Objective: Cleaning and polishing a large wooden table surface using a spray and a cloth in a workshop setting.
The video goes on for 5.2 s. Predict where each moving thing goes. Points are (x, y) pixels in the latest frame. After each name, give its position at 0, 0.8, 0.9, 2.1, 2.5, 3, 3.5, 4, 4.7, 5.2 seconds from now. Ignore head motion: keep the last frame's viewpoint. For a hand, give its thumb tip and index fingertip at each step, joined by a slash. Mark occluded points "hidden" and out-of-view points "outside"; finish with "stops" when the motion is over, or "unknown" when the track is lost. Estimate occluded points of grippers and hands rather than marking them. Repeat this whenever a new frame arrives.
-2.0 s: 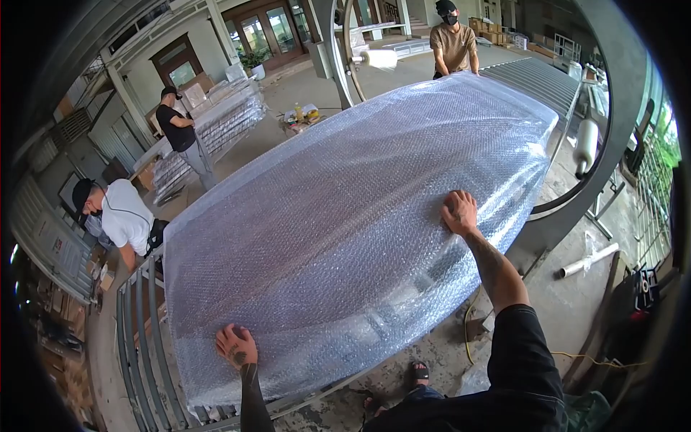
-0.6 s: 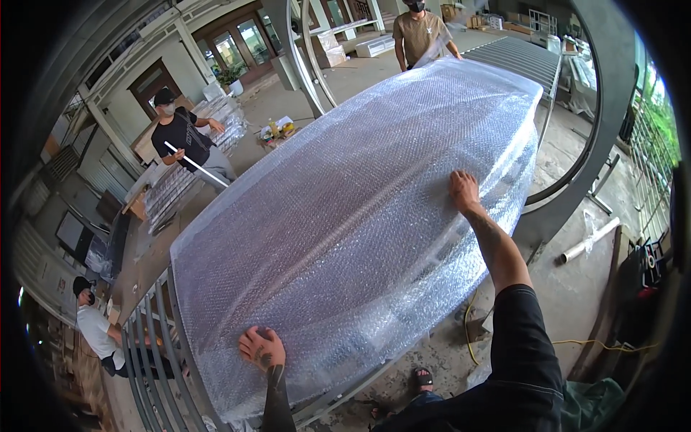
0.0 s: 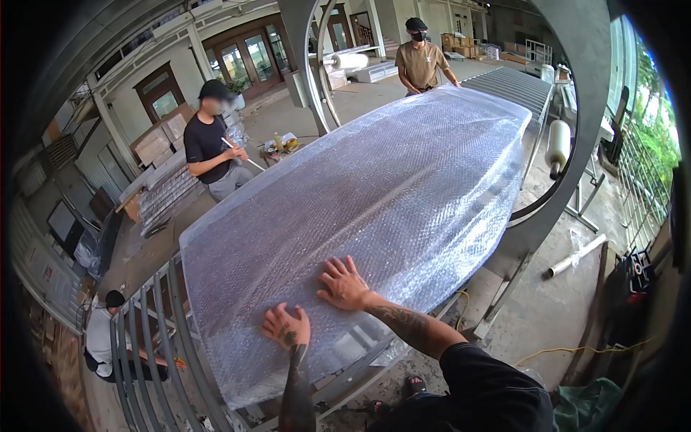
large bubble-wrapped panel: (373, 211) (355, 229) (355, 231) (358, 219) (349, 227) (341, 235) (335, 238) (336, 237) (326, 239) (320, 241)
left hand: (297, 310)/(284, 307) (249, 338)/(234, 331) (247, 338)/(232, 332) (221, 357)/(208, 359) (230, 356)/(214, 356) (245, 356)/(221, 348) (248, 357)/(224, 348) stops
right hand: (322, 293)/(323, 277) (332, 279)/(331, 273) (330, 279)/(329, 273) (329, 278)/(327, 271) (333, 274)/(333, 269) (336, 266)/(337, 264) stops

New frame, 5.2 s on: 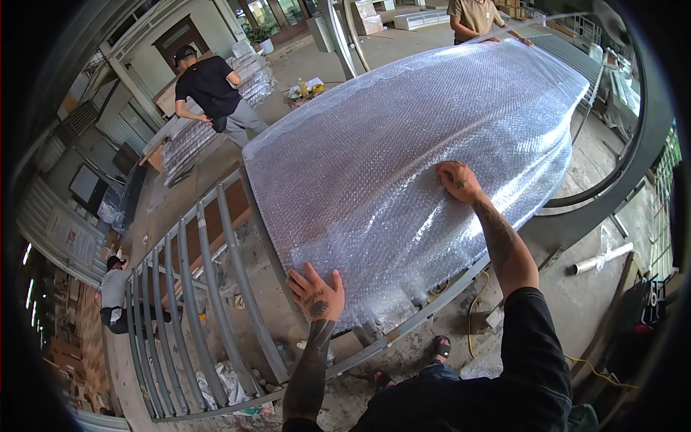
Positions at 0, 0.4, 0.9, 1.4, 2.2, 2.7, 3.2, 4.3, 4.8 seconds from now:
large bubble-wrapped panel: (435, 140) (433, 139) (440, 138) (422, 139) (402, 167) (445, 160) (379, 176) (424, 155) (427, 150)
left hand: (333, 274)/(304, 265) (333, 273)/(305, 263) (333, 271)/(307, 260) (341, 265)/(312, 255) (300, 334)/(296, 325) (312, 347)/(307, 338) (335, 390)/(325, 369) (318, 374)/(317, 367) (321, 374)/(318, 367)
right hand: (444, 174)/(443, 173) (445, 173)/(442, 170) (445, 173)/(443, 171) (441, 173)/(441, 168) (374, 267)/(370, 254) (384, 265)/(382, 248) (394, 247)/(394, 234) (372, 254)/(370, 229) (378, 241)/(378, 221)

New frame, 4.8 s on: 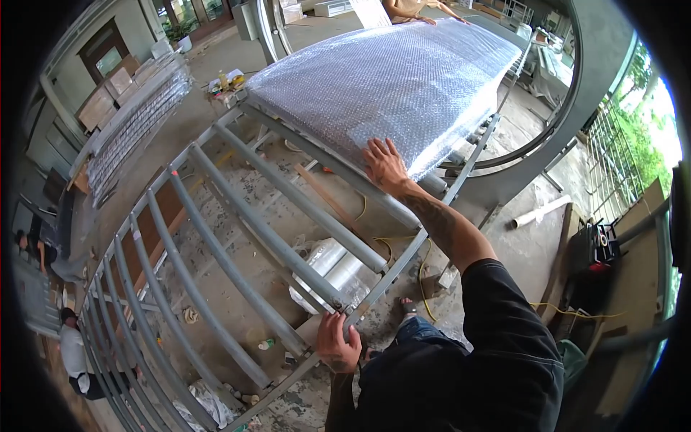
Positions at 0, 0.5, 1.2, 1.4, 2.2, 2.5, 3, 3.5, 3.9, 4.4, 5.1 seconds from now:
large bubble-wrapped panel: (410, 78) (455, 71) (448, 64) (428, 61) (421, 69) (422, 69) (421, 76) (413, 82) (411, 89) stops
left hand: (349, 326)/(344, 317) (338, 307)/(326, 300) (340, 306)/(330, 298) (346, 306)/(335, 297) (352, 301)/(340, 291) (349, 303)/(337, 293) (340, 310)/(328, 302) (328, 320)/(317, 312) (323, 324)/(310, 317) (318, 324)/(305, 319) (310, 328)/(298, 324)
right hand: (367, 168)/(365, 148) (364, 169)/(363, 152) (368, 162)/(366, 152) (373, 160)/(370, 150) (378, 156)/(375, 146) (378, 156)/(374, 146) (380, 153)/(377, 143) (381, 152)/(378, 145) (381, 150)/(379, 144) (381, 149)/(381, 143) (383, 145)/(383, 140)

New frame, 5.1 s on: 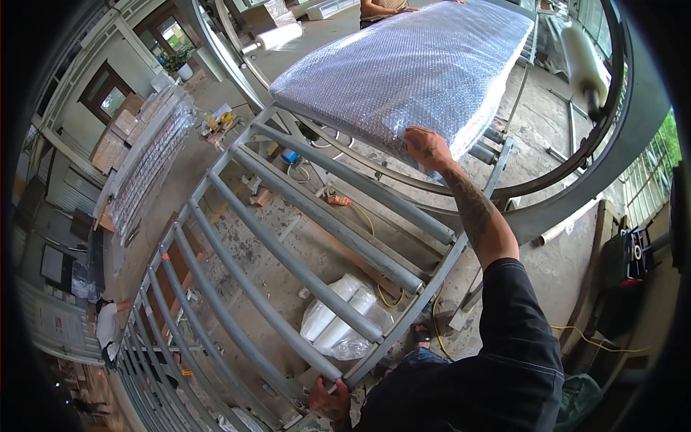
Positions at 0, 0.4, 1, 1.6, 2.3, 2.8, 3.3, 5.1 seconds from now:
left hand: (338, 381)/(322, 377) (333, 382)/(319, 379) (332, 380)/(319, 378) (326, 382)/(315, 380) (321, 381)/(309, 380) (319, 377)/(306, 375) (317, 376)/(306, 373) outside
right hand: (411, 144)/(410, 138) (409, 140)/(410, 136) (407, 136)/(408, 135) (407, 139)/(411, 133) (412, 132)/(414, 127) (410, 241)/(406, 225) (357, 378)/(347, 370) (426, 389)/(424, 386)

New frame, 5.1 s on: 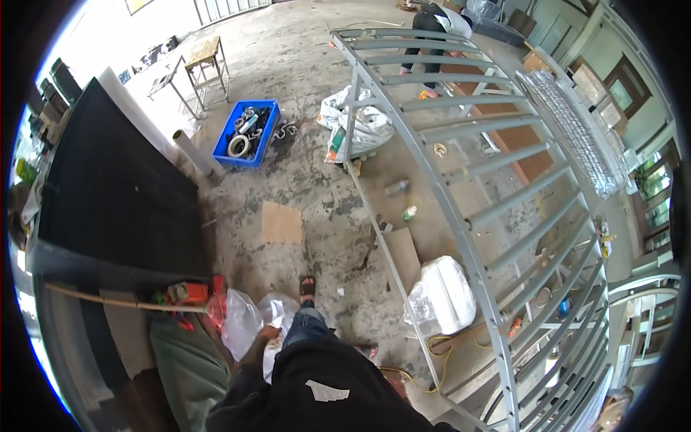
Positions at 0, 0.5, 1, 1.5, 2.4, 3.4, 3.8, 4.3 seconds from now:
left hand: (285, 330)/(279, 332) (228, 253)/(235, 252) (258, 261)/(260, 271) (221, 203)/(227, 207) (245, 91)/(249, 91) (284, 26)/(282, 31) (333, 15)/(332, 19) (361, 13)/(359, 15)
right hand: (380, 384)/(383, 383) (374, 263)/(371, 260) (318, 217)/(321, 219) (324, 126)/(326, 129) (315, 119)/(313, 124) (317, 67)/(316, 69) (363, 43)/(361, 43) (326, 59)/(324, 61)

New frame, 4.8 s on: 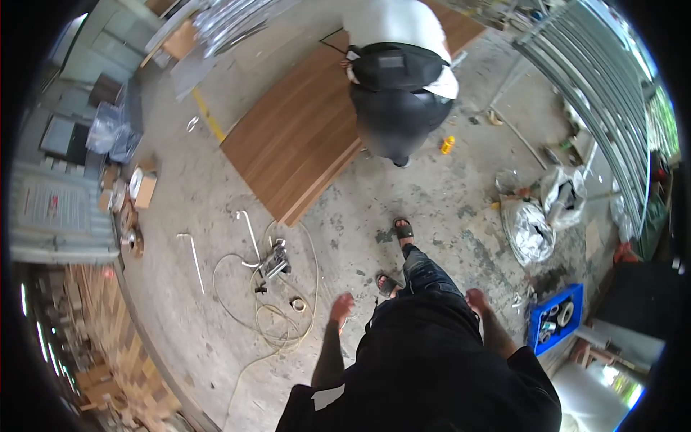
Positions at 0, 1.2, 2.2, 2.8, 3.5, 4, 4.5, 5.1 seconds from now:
left hand: (347, 298)/(350, 294) (251, 238)/(251, 236) (182, 42)/(179, 45) (336, 188)/(334, 193) (361, 216)/(364, 221) (357, 224)/(361, 232) (353, 210)/(358, 215) (334, 228)/(341, 233)
right hand: (469, 286)/(466, 290) (425, 136)/(427, 117) (385, 100)/(383, 103) (376, 135)/(377, 136) (374, 104)/(363, 103) (360, 104)/(356, 96) (386, 103)/(389, 91) (381, 135)/(392, 129)

